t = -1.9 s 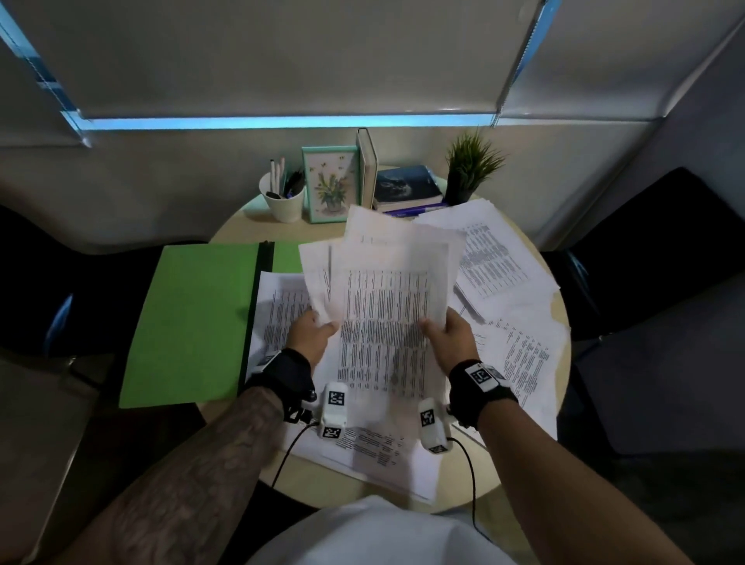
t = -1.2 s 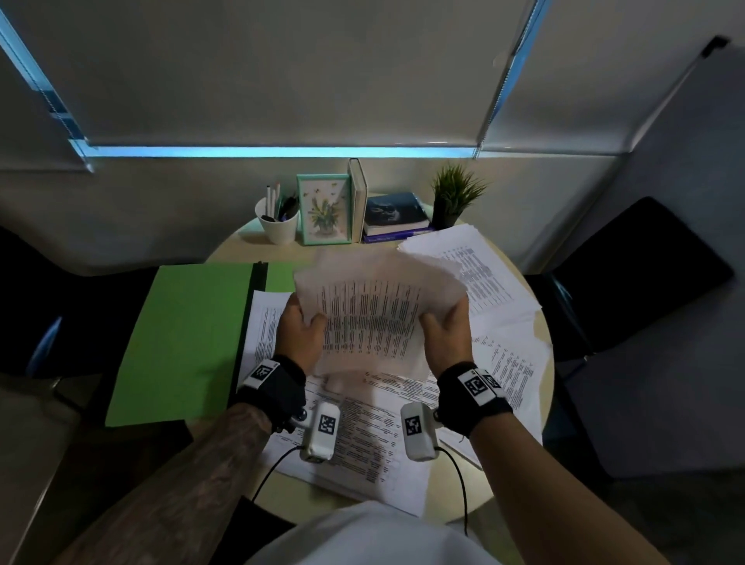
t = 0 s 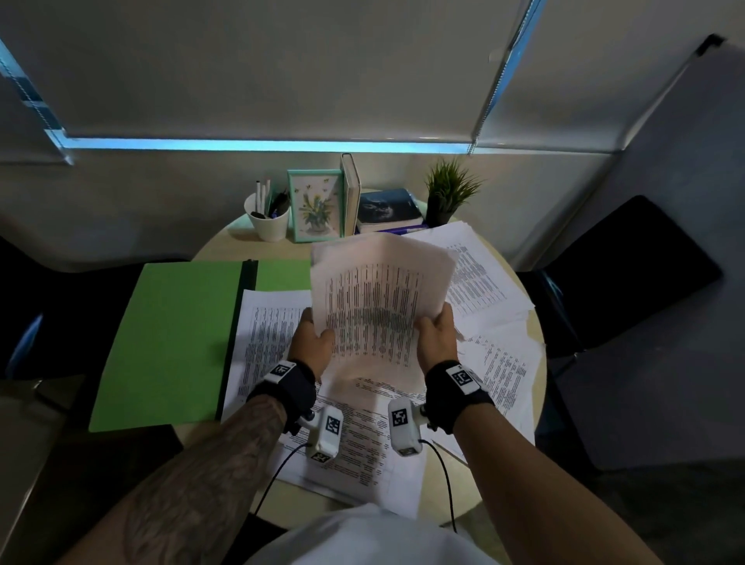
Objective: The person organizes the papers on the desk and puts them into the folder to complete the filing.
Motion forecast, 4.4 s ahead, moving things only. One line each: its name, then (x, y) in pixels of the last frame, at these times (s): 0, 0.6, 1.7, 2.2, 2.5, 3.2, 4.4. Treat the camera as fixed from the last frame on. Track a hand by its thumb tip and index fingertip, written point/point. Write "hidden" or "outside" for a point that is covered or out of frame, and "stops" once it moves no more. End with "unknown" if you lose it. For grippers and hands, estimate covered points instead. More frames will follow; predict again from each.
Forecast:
bunch of printed sheets: (375, 305) (373, 295) (411, 294) (466, 272) stops
bunch of printed sheets: (359, 445) (359, 445) (359, 445) (359, 445) (416, 366) (351, 407) (318, 401)
left hand: (330, 329)/(328, 312) (344, 314)/(338, 315) (393, 344)/(389, 340) (331, 438)/(318, 407) (336, 437)/(320, 404) (280, 405)/(254, 402) (264, 382)/(259, 367)
right hand: (421, 321)/(423, 304) (445, 342)/(439, 336) (472, 332)/(479, 335) (508, 309)/(519, 312) (438, 388)/(442, 354) (404, 448)/(396, 392) (357, 358)/(363, 367)

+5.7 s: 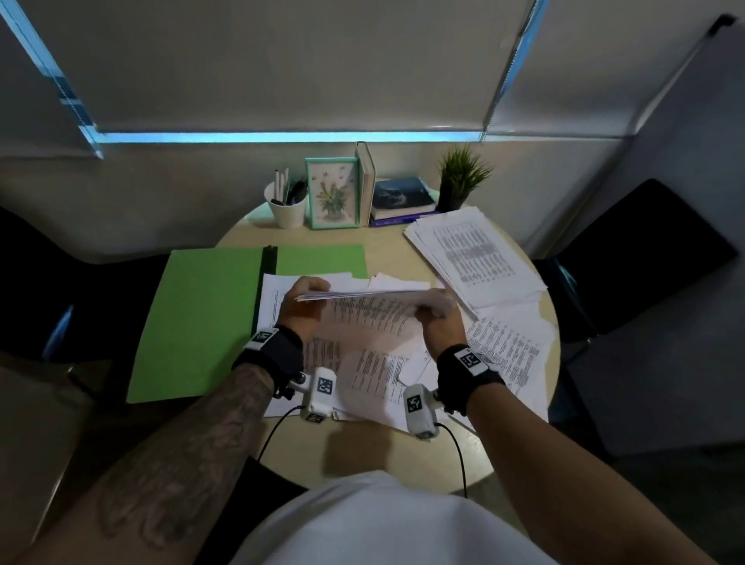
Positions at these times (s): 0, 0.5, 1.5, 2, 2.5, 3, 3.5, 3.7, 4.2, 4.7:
bunch of printed sheets: (372, 309) (382, 300) (356, 251) (477, 252) (480, 260) stops
bunch of printed sheets: (506, 355) (506, 355) (506, 355) (506, 355) (482, 368) (433, 379) (420, 375) (410, 372) (367, 380) (366, 384)
left hand: (326, 297)/(330, 288) (333, 300)/(332, 282) (338, 280)/(330, 279) (390, 356)/(378, 344) (383, 367)/(366, 351) (387, 357)/(359, 339) (383, 356)/(360, 346) (371, 365)/(363, 360) (307, 378)/(308, 378) (324, 382)/(323, 381)
right hand: (418, 313)/(418, 303) (429, 305)/(432, 290) (427, 318)/(424, 325) (515, 300)/(509, 302) (487, 345)/(490, 330) (443, 398)/(426, 368) (479, 369)/(510, 363) (479, 374)/(480, 377) (464, 393)/(459, 399) (420, 374)/(425, 383)

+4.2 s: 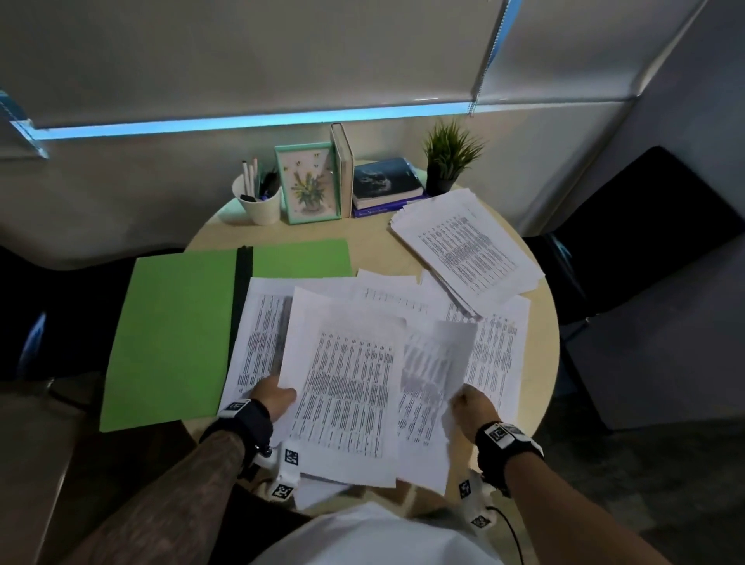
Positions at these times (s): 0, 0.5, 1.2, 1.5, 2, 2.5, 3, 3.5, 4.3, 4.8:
bunch of printed sheets: (355, 390) (347, 401) (375, 410) (365, 406) (374, 394) (375, 402) (379, 382) (381, 272) (383, 288) (432, 270)
left hand: (290, 394)/(292, 393) (308, 399)/(308, 396) (317, 406)/(306, 393) (317, 383)/(295, 360) (331, 377)/(319, 362) (340, 381)/(326, 358) (335, 374)/(315, 354) (324, 270)/(325, 257) (331, 306)/(329, 300) (357, 341)/(352, 337)
right hand: (458, 399)/(453, 406) (410, 385)/(415, 395) (435, 402)/(441, 393) (415, 391)/(429, 379) (427, 375)/(430, 377) (421, 390)/(428, 385) (433, 363)/(428, 360) (433, 291)/(436, 281) (427, 312)/(440, 300) (475, 336)/(474, 338)

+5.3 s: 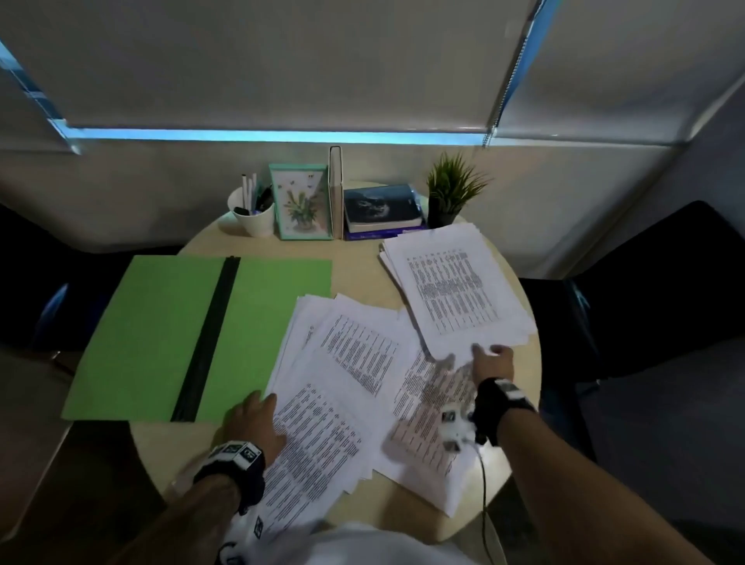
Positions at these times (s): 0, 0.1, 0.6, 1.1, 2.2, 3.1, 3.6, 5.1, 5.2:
bunch of printed sheets: (326, 419) (325, 418) (337, 416) (338, 412) (349, 350) (339, 320) (330, 272) (314, 304) (312, 297)
left hand: (288, 430)/(272, 390) (290, 427)/(272, 388) (307, 397)/(282, 382) (294, 396)/(276, 379) (259, 326)/(276, 332) (236, 297)/(244, 281) (205, 282)/(207, 270) (207, 294)/(214, 277) (202, 285)/(207, 269)
right hand: (473, 345)/(486, 348) (434, 368)/(442, 366) (384, 393)/(411, 367) (373, 390)/(371, 381) (320, 324)/(320, 321) (342, 321)/(352, 308) (338, 312)/(345, 300) (320, 317)/(324, 298) (318, 313)/(324, 290)

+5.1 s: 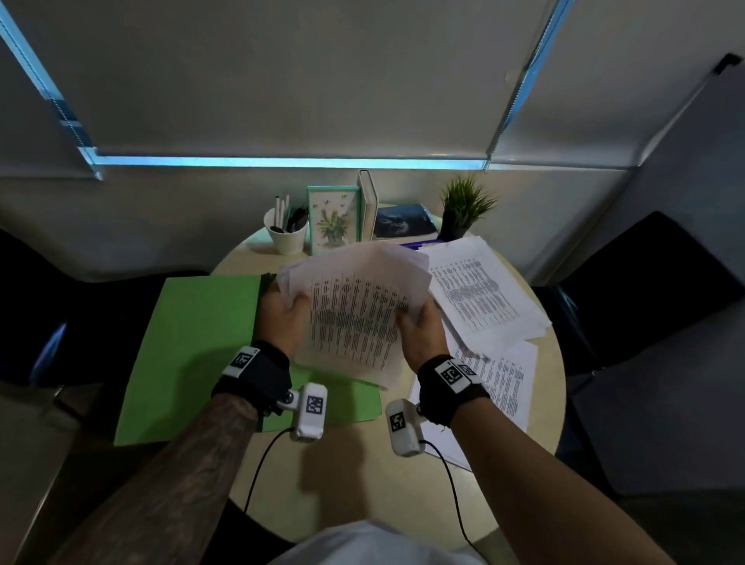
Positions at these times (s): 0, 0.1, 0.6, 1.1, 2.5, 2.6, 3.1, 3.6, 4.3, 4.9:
bunch of printed sheets: (355, 312) (354, 305) (348, 315) (356, 312) (481, 295) stops
bunch of printed sheets: (495, 390) (495, 390) (495, 390) (495, 390) (487, 397) (485, 399) (448, 417) (437, 440) (394, 299) (366, 324)
left hand: (305, 293)/(313, 278) (302, 285)/(305, 271) (305, 310)/(304, 294) (312, 304)/(301, 293) (432, 399)/(408, 376) (431, 402)/(408, 381) (408, 403)/(381, 393) (400, 427)/(398, 423) (336, 319)/(332, 310) (323, 324)/(320, 308)
right hand: (401, 311)/(402, 294) (401, 306)/(407, 286) (404, 312)/(406, 302) (426, 341)/(422, 343) (504, 421)/(506, 396) (503, 424)/(505, 397) (476, 443)/(469, 409) (467, 438)/(483, 422) (444, 329)/(444, 314) (416, 338)/(430, 326)

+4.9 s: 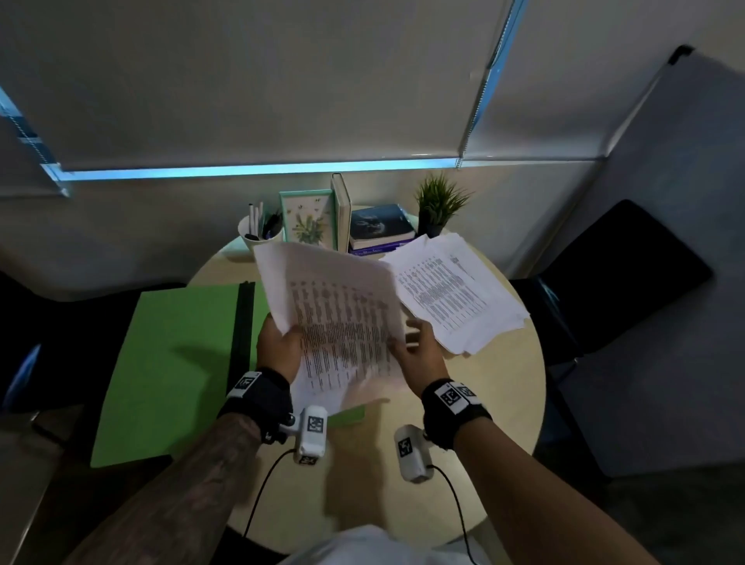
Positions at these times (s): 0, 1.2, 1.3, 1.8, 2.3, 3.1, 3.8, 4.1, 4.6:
bunch of printed sheets: (338, 326) (460, 283) hidden hidden hidden hidden hidden hidden hidden
thick stack of printed papers: (454, 292) (440, 298) (439, 299) (432, 308) (440, 390) (444, 380) (462, 264) (450, 283) (452, 296)
left hand: (298, 329)/(295, 313) (407, 442)/(401, 447) (409, 434)/(408, 437) (414, 429)/(412, 433) (410, 388)/(398, 383) (412, 364)/(392, 370) (415, 271)/(407, 252) (421, 285)/(413, 270) (417, 287)/(417, 269)
right hand: (391, 337)/(404, 324) (482, 294)/(503, 276) (476, 299)/(499, 279) (475, 305)/(487, 299) (485, 396)/(490, 381) (492, 376)/(490, 361) (516, 293)/(530, 267) (506, 297)/(511, 281) (513, 293)/(522, 266)

